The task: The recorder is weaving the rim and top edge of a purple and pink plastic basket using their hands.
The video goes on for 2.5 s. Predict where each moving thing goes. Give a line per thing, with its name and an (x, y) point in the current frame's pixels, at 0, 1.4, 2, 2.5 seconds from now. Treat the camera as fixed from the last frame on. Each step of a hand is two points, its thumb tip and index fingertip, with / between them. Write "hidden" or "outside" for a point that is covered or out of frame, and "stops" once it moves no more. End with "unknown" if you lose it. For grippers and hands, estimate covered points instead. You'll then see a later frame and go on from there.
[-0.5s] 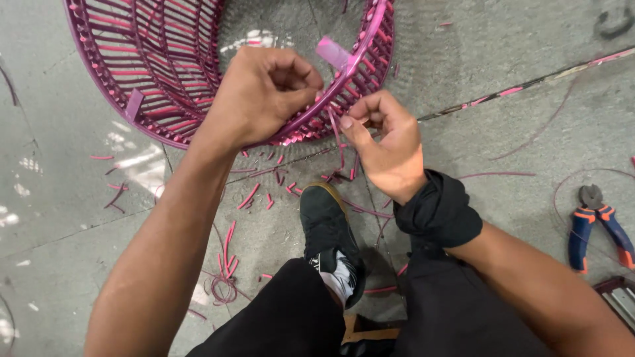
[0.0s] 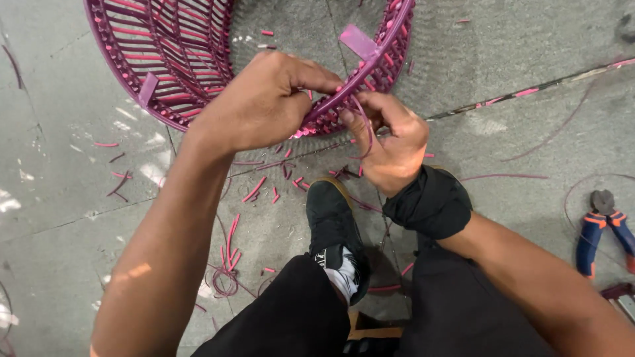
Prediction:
thin pink-purple plastic weaving strand: (365, 121) (379, 134) (377, 136) (349, 115)
left hand: (298, 102)/(344, 87) (340, 108)/(335, 73) (338, 102)/(331, 71) (314, 108)/(336, 69)
right hand: (347, 111)/(357, 100) (399, 156)/(396, 153) (401, 164)/(393, 159) (364, 131)/(358, 122)

